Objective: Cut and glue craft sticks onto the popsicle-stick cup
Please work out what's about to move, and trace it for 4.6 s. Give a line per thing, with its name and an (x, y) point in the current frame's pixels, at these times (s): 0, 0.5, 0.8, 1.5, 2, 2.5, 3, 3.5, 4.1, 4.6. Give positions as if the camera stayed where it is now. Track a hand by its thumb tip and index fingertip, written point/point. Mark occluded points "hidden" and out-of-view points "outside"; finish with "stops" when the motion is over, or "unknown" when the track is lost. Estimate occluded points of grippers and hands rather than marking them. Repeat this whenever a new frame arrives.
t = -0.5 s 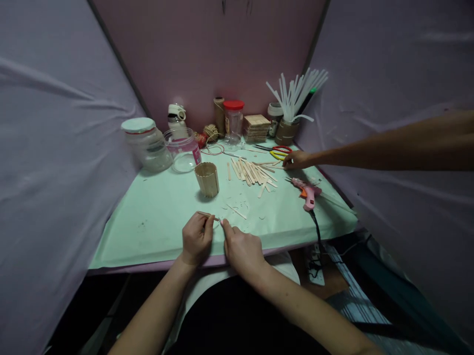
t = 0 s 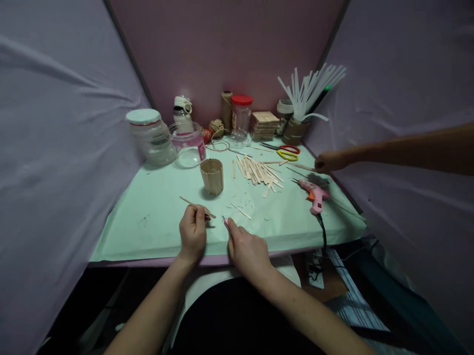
pink utility knife: (226, 224) (229, 220) (236, 211) (225, 222) (226, 226) (239, 209) stops
thin wooden craft stick: (197, 206) (194, 201) (198, 198) (211, 194) (213, 196) (224, 203) stops
left hand: (203, 207)/(207, 214) (206, 204)/(199, 199) (209, 206)/(204, 199) (215, 212)/(215, 209) (214, 211)/(214, 206) (223, 215)/(225, 200) stops
right hand: (233, 237)/(229, 218) (234, 231)/(230, 214) (238, 218)/(234, 202) (237, 221)/(230, 215) (225, 233)/(228, 226) (241, 213)/(239, 212) stops

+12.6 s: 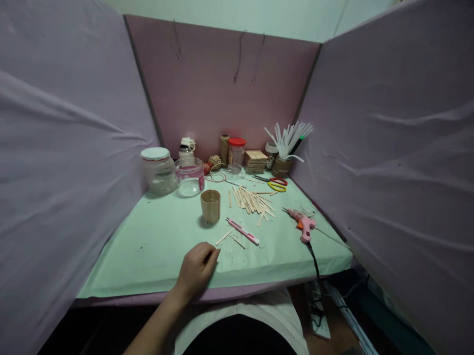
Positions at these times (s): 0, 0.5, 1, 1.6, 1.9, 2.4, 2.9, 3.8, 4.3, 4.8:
small bunch of craft sticks: hidden (259, 210) (254, 205) (248, 200) (249, 200) (252, 203) (252, 205) (251, 204) stops
wooden craft stick: hidden hidden hidden hidden (265, 199) (255, 205) stops
left hand: (219, 249)/(217, 260) (262, 213)/(264, 212) (253, 209)/(256, 209) (250, 206)/(251, 205) (251, 206)/(252, 207) (252, 210)/(254, 207) (252, 211)/(255, 208) (252, 211)/(254, 208) (253, 209)/(252, 206) (256, 209)/(253, 207)

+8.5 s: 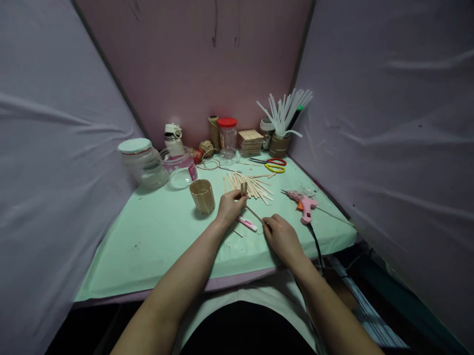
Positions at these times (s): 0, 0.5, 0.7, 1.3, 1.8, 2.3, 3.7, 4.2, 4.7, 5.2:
wooden craft stick: hidden hidden hidden (267, 197) (274, 197) (270, 223) stops
right hand: (265, 222)/(261, 225) (263, 225)/(259, 223) (261, 224)/(258, 226) (271, 201)/(270, 201) (278, 210)/(276, 212) (270, 229)/(271, 232) stops

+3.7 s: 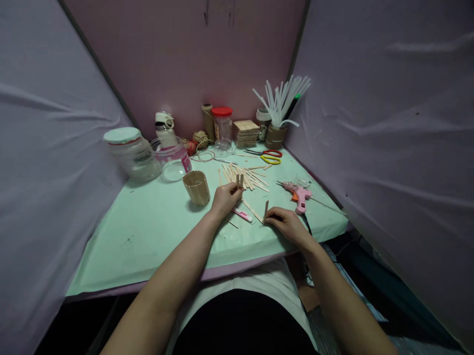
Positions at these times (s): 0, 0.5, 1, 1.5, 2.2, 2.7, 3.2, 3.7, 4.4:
small bunch of craft sticks: (239, 182) (240, 183) (239, 183) (236, 180) (240, 200) (244, 203) (246, 203) (245, 202) (242, 201)
wooden craft stick: (265, 212) (265, 213) (265, 212) (264, 211) (256, 205) (253, 205) (253, 205) (252, 203) (254, 206)
right hand: (266, 219)/(265, 222) (266, 219)/(265, 222) (266, 219)/(265, 222) (266, 219)/(265, 221) (265, 212)/(257, 207) (259, 214)/(256, 216) (258, 215)/(254, 216) (257, 215)/(252, 212) (261, 212)/(255, 205)

